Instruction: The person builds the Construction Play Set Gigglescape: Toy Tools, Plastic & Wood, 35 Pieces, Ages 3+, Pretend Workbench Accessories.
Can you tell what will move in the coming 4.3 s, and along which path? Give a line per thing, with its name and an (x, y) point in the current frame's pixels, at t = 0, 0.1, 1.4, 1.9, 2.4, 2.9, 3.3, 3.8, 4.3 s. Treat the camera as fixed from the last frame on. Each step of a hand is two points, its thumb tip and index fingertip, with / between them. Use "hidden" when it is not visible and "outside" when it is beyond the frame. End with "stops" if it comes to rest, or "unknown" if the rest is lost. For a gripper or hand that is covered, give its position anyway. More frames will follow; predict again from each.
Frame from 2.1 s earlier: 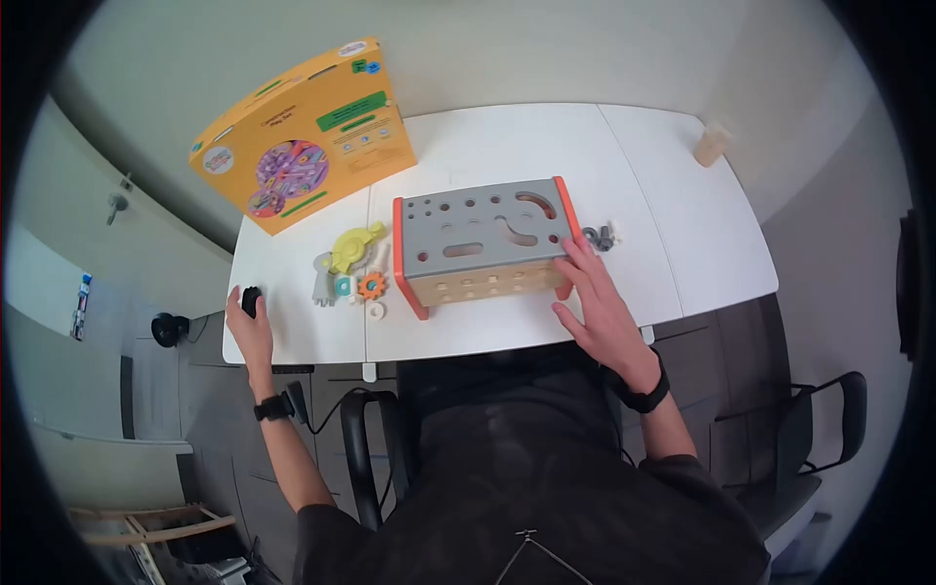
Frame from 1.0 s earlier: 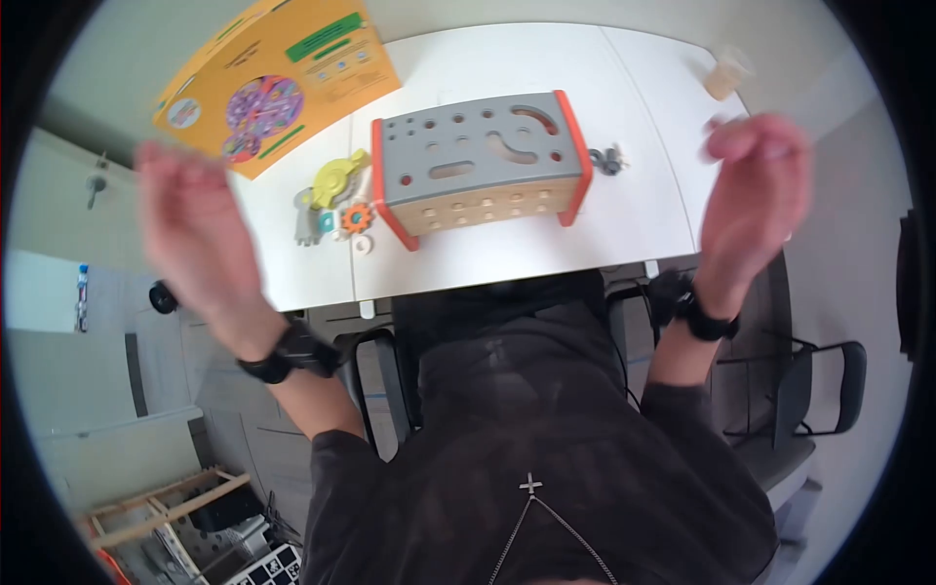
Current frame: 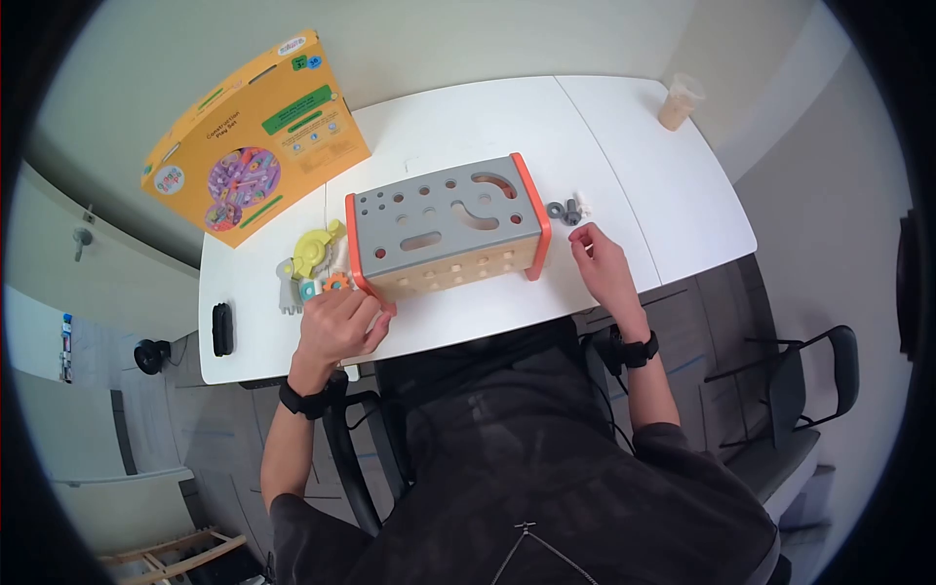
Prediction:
left hand: (383, 305)/(369, 314) (378, 295)/(372, 309) (389, 275)/(392, 249) (393, 278)/(399, 250) (312, 260)/(305, 242) (345, 302)/(333, 275) (403, 317)/(368, 250) (383, 278)/(353, 237) (354, 256)/(353, 236)
right hand: (575, 241)/(575, 241) (569, 251)/(569, 253) (558, 267)/(551, 275) (590, 218)/(581, 201) (598, 205)/(593, 181) (510, 248)/(529, 199) (525, 257)/(526, 232) (542, 242)/(534, 210) (532, 211)/(527, 203)

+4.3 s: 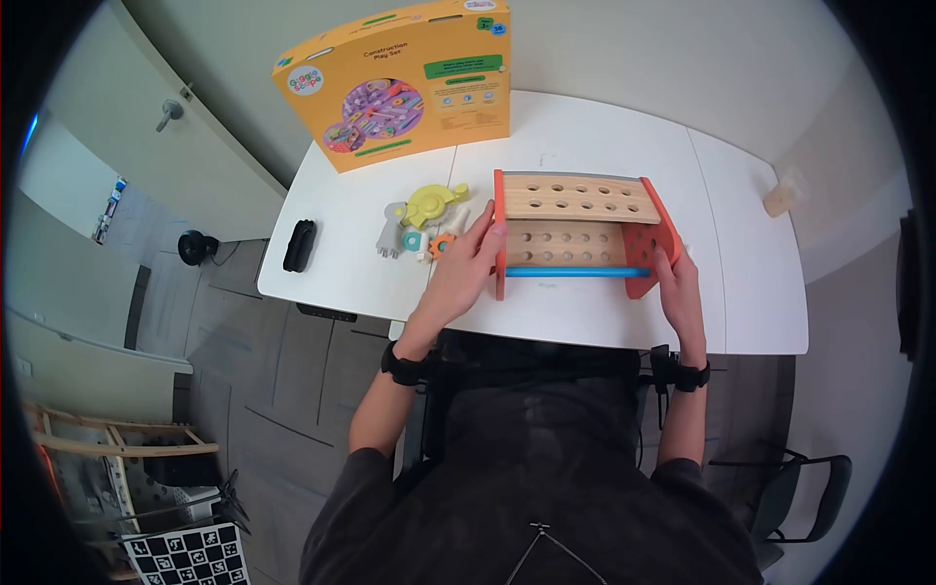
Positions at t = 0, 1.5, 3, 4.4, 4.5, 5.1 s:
white toy nut: hidden (519, 316) (516, 236) hidden hidden hidden
white toy bolt: (423, 247) (423, 247) (473, 228) (489, 250) stops
left hand: (499, 224)/(492, 205) (517, 332)/(534, 292) (470, 241)/(472, 216) (487, 258)/(483, 236) (483, 255)/(478, 235) (477, 251)/(479, 257)
right hand: (659, 246)/(653, 238) (533, 310)/(518, 317) (524, 242)/(525, 233) (517, 251)/(521, 252) (517, 255)/(520, 255) (512, 259)/(516, 255)

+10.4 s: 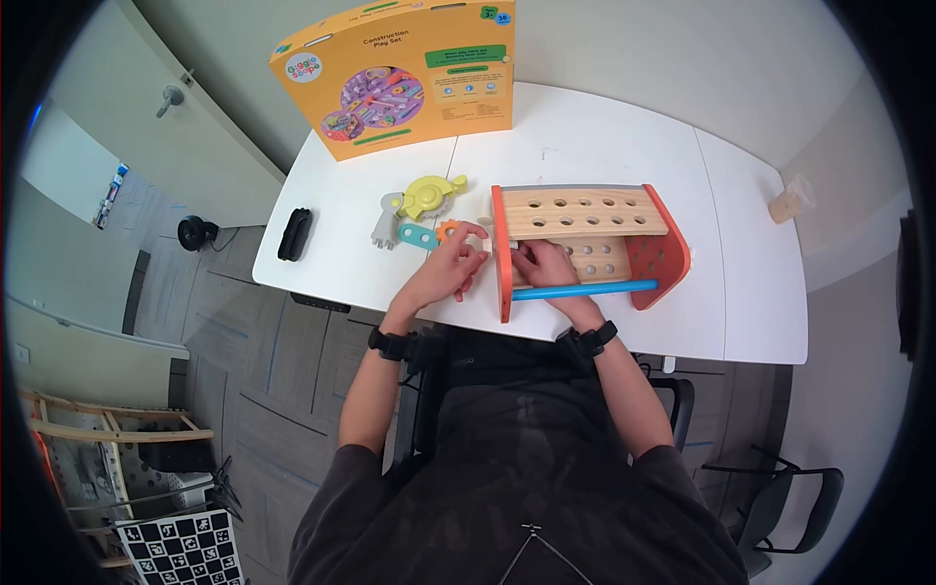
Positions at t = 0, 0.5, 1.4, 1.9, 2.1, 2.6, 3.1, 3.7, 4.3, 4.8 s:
wooden toy workbench with orange ends: (586, 244) (586, 244) (586, 244) (586, 244) (586, 244) (586, 244) (586, 244) (589, 245) (587, 241) (589, 222)
left hand: (484, 243)/(483, 259) (478, 235)/(479, 252) (483, 243)/(480, 254) (488, 245)/(489, 251) (489, 248)/(488, 248) (486, 254)/(485, 241) (486, 254)/(481, 241) (506, 227)/(492, 198) (513, 233)/(503, 189) (504, 281)/(492, 222)
right hand: (509, 253)/(519, 254) (510, 253)/(519, 254) (510, 253)/(518, 253) (509, 253)/(518, 253) (510, 254)/(520, 253) (510, 252)/(522, 254) (511, 252)/(515, 246) (523, 301)/(520, 269) (689, 243)/(678, 227) (655, 282)/(656, 265)

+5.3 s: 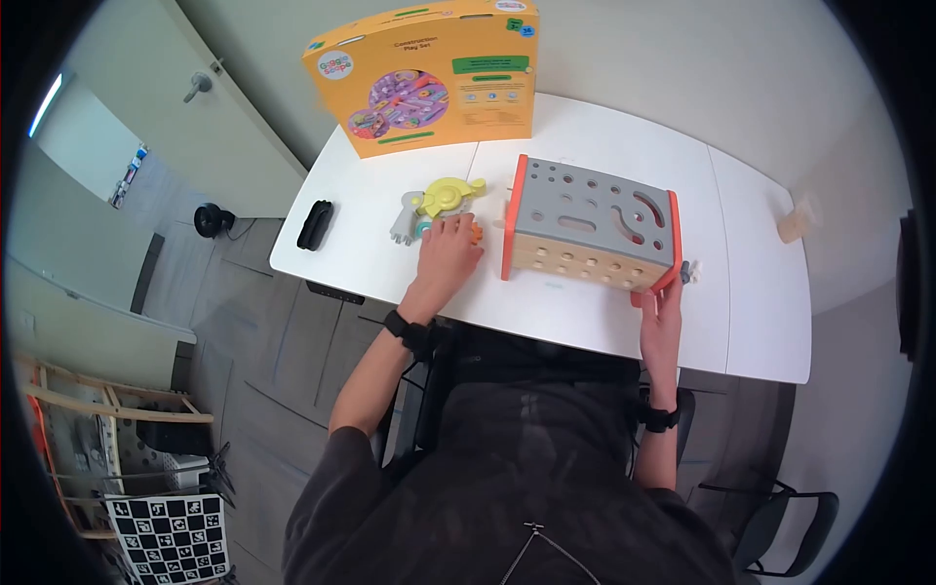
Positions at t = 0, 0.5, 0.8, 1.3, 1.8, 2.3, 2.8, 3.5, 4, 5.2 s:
orange toy gear: (475, 231) (489, 203) hidden hidden hidden (534, 310) (557, 306) (576, 308) (568, 283) (570, 261)
white toy bolt: hidden hidden hidden hidden (489, 214) (553, 295) (592, 285) (576, 312) (565, 274) (567, 267)
left hand: (475, 246)/(471, 217) (491, 225)/(502, 207) (497, 228)/(506, 216) (497, 233)/(508, 211) (495, 221)/(492, 202) (550, 320)/(560, 292) (567, 336)/(580, 263) (571, 333)/(595, 278) (573, 299)/(573, 224) (569, 273)/(567, 224)
right hand: (650, 288)/(665, 263) (667, 290)/(685, 262) (670, 297)/(683, 268) (637, 309)/(646, 283) (604, 310)/(600, 293) (555, 312)/(556, 280) (617, 284)/(591, 274) (584, 304)/(575, 290) (576, 294)/(576, 278) (579, 278)/(574, 257)

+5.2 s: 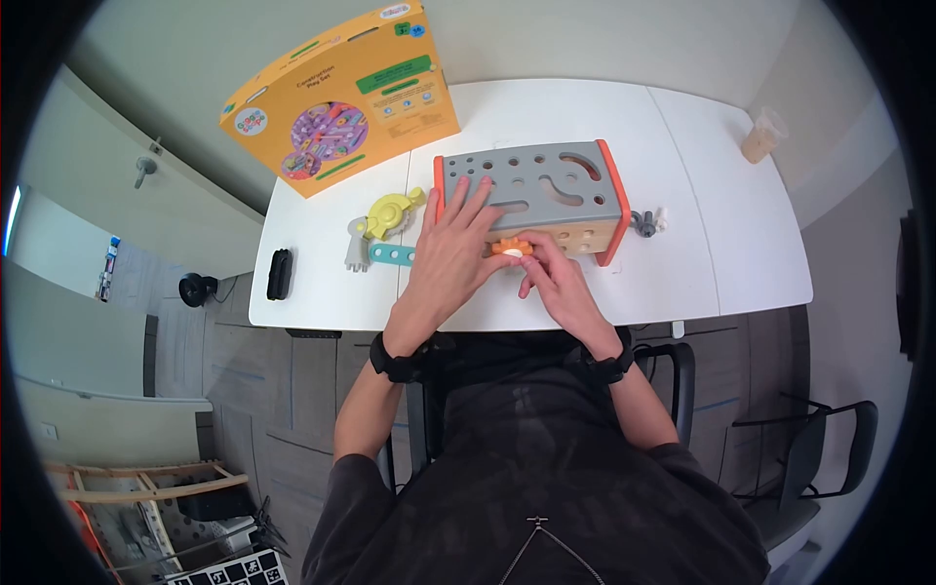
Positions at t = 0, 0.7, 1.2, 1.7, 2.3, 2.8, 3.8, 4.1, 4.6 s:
wooden toy workbench with orange ends: (529, 202) (529, 201) (527, 202) (508, 228) (526, 270) (536, 266) stops
orange toy gear: (512, 247) (584, 251) (584, 251) (584, 251) (584, 251) (584, 251) (584, 251) (584, 251) hidden
white toy bolt: (513, 253) (565, 251) (565, 251) (565, 251) (565, 251) (565, 251) (565, 251) (565, 251) hidden
gray toy nuts: (643, 224) (643, 224) (643, 224) (643, 224) (643, 224) (643, 224) (619, 218) (615, 210) (567, 247)
left hand: (513, 260)/(497, 212) (510, 260)/(495, 215) (479, 237)/(476, 207) (453, 250)/(448, 215) (486, 293)/(479, 249) (494, 276)/(470, 238) (484, 250)/(473, 219) (482, 249)/(477, 216) (554, 267)/(560, 262)
right hand: (525, 262)/(517, 242) (573, 255)/(576, 202) (559, 254)/(552, 203) (559, 260)/(579, 219) (574, 281)/(577, 299) (626, 238)/(632, 217) (623, 226)/(625, 204) (612, 223)/(616, 205) (561, 285)/(556, 237)

